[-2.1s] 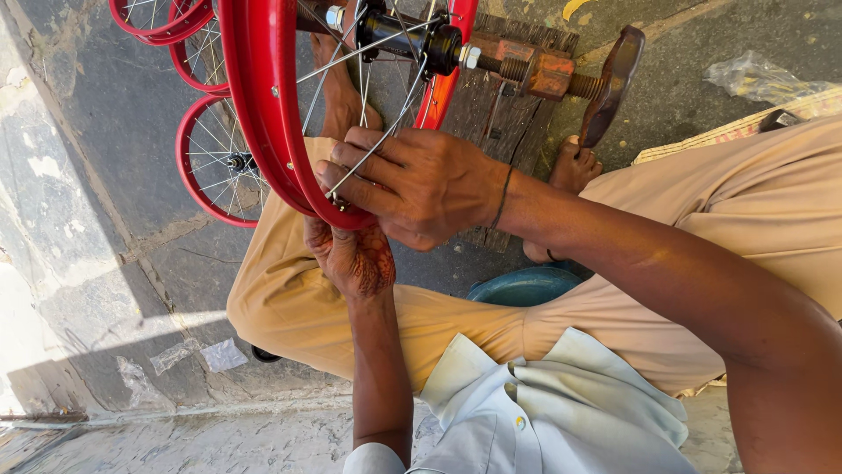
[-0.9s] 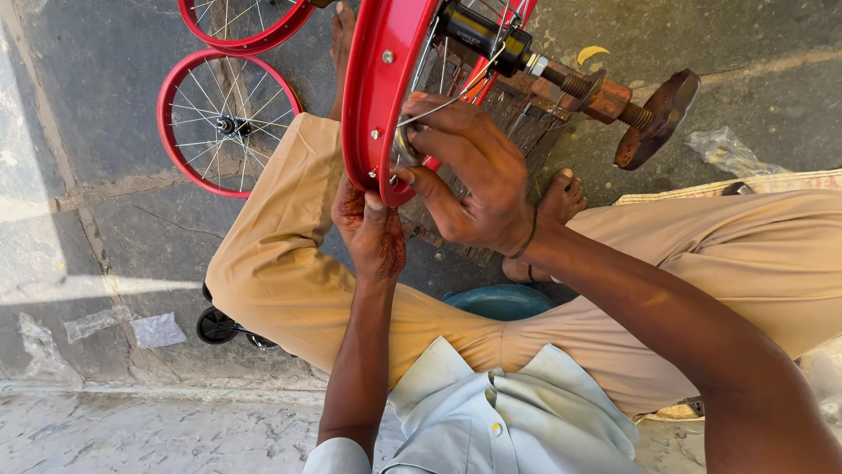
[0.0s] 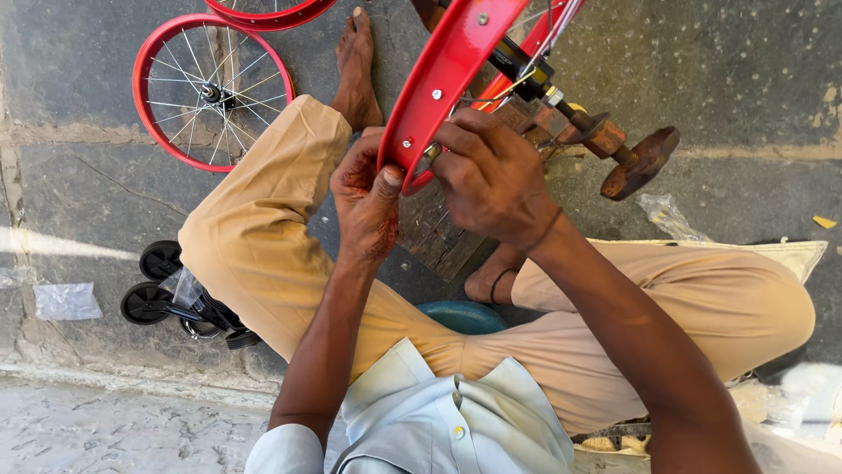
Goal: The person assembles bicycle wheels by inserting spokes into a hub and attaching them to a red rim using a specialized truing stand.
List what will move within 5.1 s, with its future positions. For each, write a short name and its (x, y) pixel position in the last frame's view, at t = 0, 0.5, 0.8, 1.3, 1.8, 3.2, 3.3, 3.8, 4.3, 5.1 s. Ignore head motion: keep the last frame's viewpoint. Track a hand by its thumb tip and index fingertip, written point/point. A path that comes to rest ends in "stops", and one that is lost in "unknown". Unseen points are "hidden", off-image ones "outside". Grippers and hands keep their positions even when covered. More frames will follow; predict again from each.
red spoked bicycle wheel: (467, 72) (470, 70) (463, 75) (468, 76) (471, 78) (420, 82) (423, 85) (422, 79) stops
round metal spoke wrench: (432, 154) (428, 159) (427, 153) (431, 152) (439, 147) (412, 158) (419, 153) (418, 155) (423, 162) (422, 155)
left hand: (396, 174)/(404, 148) (391, 171)/(393, 136) (386, 172)/(388, 130) (394, 169)/(395, 139) (398, 167)/(394, 135) (373, 197)/(358, 159) (374, 197)/(357, 160) (396, 192)/(365, 147) (387, 195)/(360, 149) (379, 190)/(364, 156)
right hand: (434, 162)/(435, 149) (434, 154)/(435, 127) (441, 173)/(446, 157) (437, 172)/(439, 148) (435, 177)/(430, 138) (423, 179)/(419, 140) (438, 182)/(439, 153) (430, 179)/(437, 152) (430, 176)/(441, 158) (435, 179)/(432, 144)

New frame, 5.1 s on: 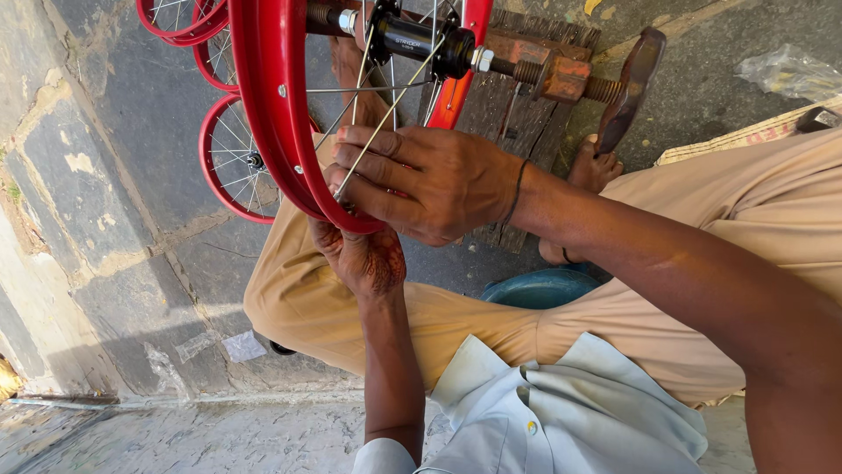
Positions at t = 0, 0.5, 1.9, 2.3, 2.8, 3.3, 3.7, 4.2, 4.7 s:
red spoked bicycle wheel: (353, 90) (347, 86) (355, 88) (350, 82) (381, 76) (395, 55) (395, 38) (386, 38) (390, 54)
round metal spoke wrench: (342, 188) (333, 185) (342, 185) (339, 194) (357, 155) (390, 169) (397, 185) (393, 187) (382, 188)
left hand: (349, 217)/(331, 187) (347, 218)/(330, 180) (347, 218)/(323, 180) (345, 217)/(321, 184) (349, 218)/(332, 182) (362, 202)/(373, 176) (369, 200)/(381, 183) stops
right hand: (370, 202)/(344, 176) (359, 197)/(335, 172) (375, 199)/(357, 181) (359, 207)/(318, 172) (363, 178)/(353, 143) (401, 193)/(381, 154) (403, 188)/(368, 164) (402, 196)/(385, 162) (391, 196)/(376, 180)

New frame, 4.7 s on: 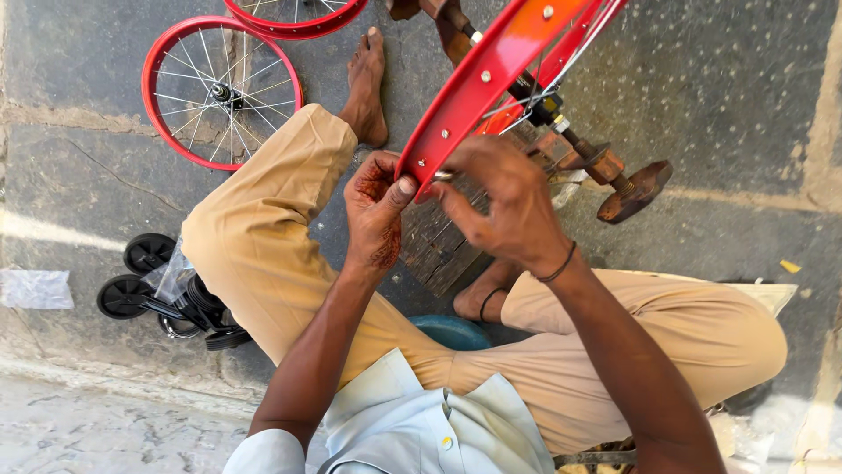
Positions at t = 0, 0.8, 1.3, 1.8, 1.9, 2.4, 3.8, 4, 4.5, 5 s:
red spoked bicycle wheel: (497, 82) (452, 107) (453, 109) (457, 111) (453, 110) (449, 98) (451, 98) (453, 88) (479, 102) (496, 104)
round metal spoke wrench: (443, 175) (438, 172) (430, 172) (430, 178) (429, 174) (425, 175) (432, 175) (424, 176) (439, 172) (480, 166)
left hand: (409, 182)/(410, 175) (396, 203)/(385, 167) (399, 204)/(387, 165) (398, 204)/(387, 164) (397, 203)/(387, 163) (391, 200)/(378, 157) (390, 197)/(378, 152) (388, 194)/(381, 158) (400, 191)/(392, 166) (416, 195)/(416, 175)
right hand: (443, 186)/(447, 166) (441, 204)/(437, 170) (440, 201)/(440, 170) (441, 210)/(444, 182) (435, 204)/(440, 177) (438, 203)/(444, 179) (437, 197)/(450, 174) (428, 193)/(434, 144) (438, 199)/(448, 169) (477, 186)/(493, 158)

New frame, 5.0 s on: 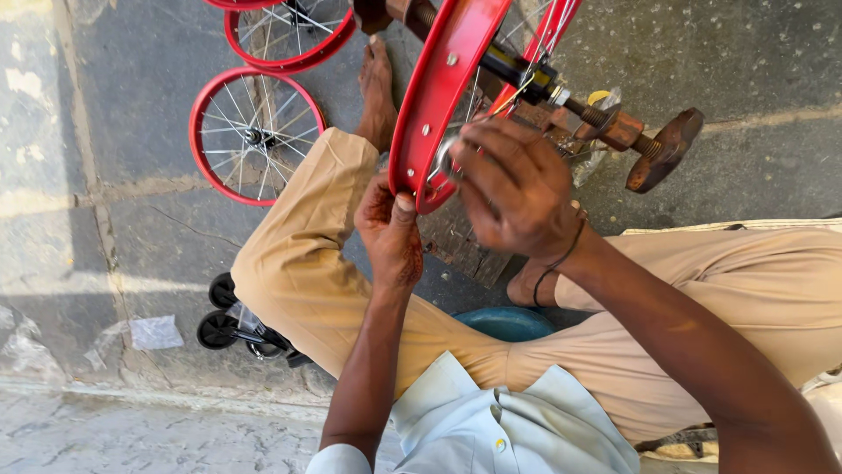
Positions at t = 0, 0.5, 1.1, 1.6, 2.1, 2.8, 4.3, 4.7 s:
red spoked bicycle wheel: (467, 86) (465, 85) (453, 81) (455, 80) (456, 83) (452, 86) (425, 86) (426, 83)
round metal spoke wrench: (450, 155) (435, 172) (427, 165) (425, 175) (425, 175) (429, 168) (441, 153) (437, 157)
left hand: (403, 196)/(406, 174) (396, 196)/(401, 172) (384, 195)/(385, 166) (387, 194)/(386, 154) (387, 189)/(388, 159) (387, 194)/(384, 154) (390, 199)/(383, 167) (390, 202)/(375, 168)
right hand: (455, 175)/(456, 146) (436, 184)/(434, 154) (429, 171)/(428, 146) (426, 181)/(431, 148) (432, 184)/(430, 144) (430, 173)/(438, 150) (444, 187)/(444, 153) (437, 195)/(412, 162)

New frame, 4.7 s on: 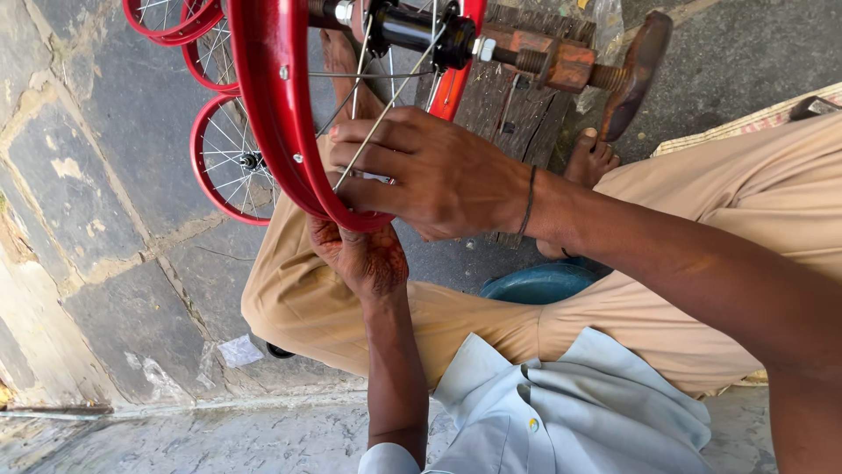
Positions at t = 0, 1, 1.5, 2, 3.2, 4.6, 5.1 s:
red spoked bicycle wheel: (349, 86) (356, 90) (348, 92) (346, 94) (351, 95) (371, 50) (370, 67)
round metal spoke wrench: (364, 173) (351, 188) (341, 189) (342, 186) (346, 182) (371, 193) (377, 186)
left hand: (346, 223)/(329, 188) (352, 226)/(333, 190) (341, 224)/(321, 189) (333, 219)/(311, 182) (332, 211)/(321, 172) (347, 210)/(365, 189) (348, 212)/(359, 189)
right hand: (388, 205)/(341, 186) (375, 194)/(372, 181) (371, 199)/(359, 178) (360, 195)/(360, 182) (369, 190)/(365, 176) (368, 187)/(365, 174) (344, 218)/(339, 202)

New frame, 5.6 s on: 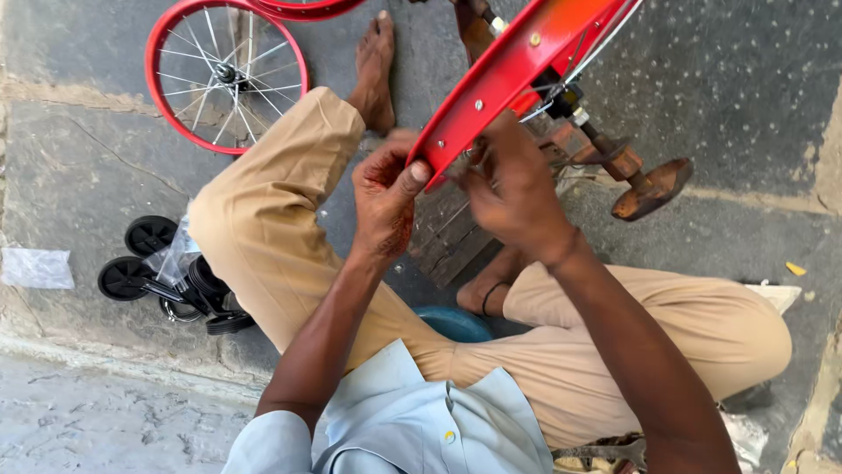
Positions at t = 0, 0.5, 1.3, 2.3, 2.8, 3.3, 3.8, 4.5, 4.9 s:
red spoked bicycle wheel: (516, 72) (505, 69) (461, 91) (457, 84) (449, 86) (448, 82) (459, 83) (457, 83) (466, 87)
round metal spoke wrench: (470, 157) (453, 157) (448, 155) (445, 157) (444, 158) (436, 157) (436, 157) (433, 153) (440, 164)
left hand: (423, 166)/(429, 154) (416, 165)/(422, 146) (390, 179)/(391, 152) (405, 183)/(392, 140) (396, 181)/(378, 143) (395, 183)/(378, 139) (406, 185)/(394, 140) (402, 180)/(389, 142) (411, 183)/(397, 147)
right hand: (463, 169)/(456, 141) (450, 182)/(444, 136) (445, 183)/(459, 150) (454, 191)/(465, 158) (450, 183)/(459, 150) (441, 181)/(460, 151) (441, 178)/(458, 155) (438, 176)/(453, 152) (436, 197)/(454, 138)

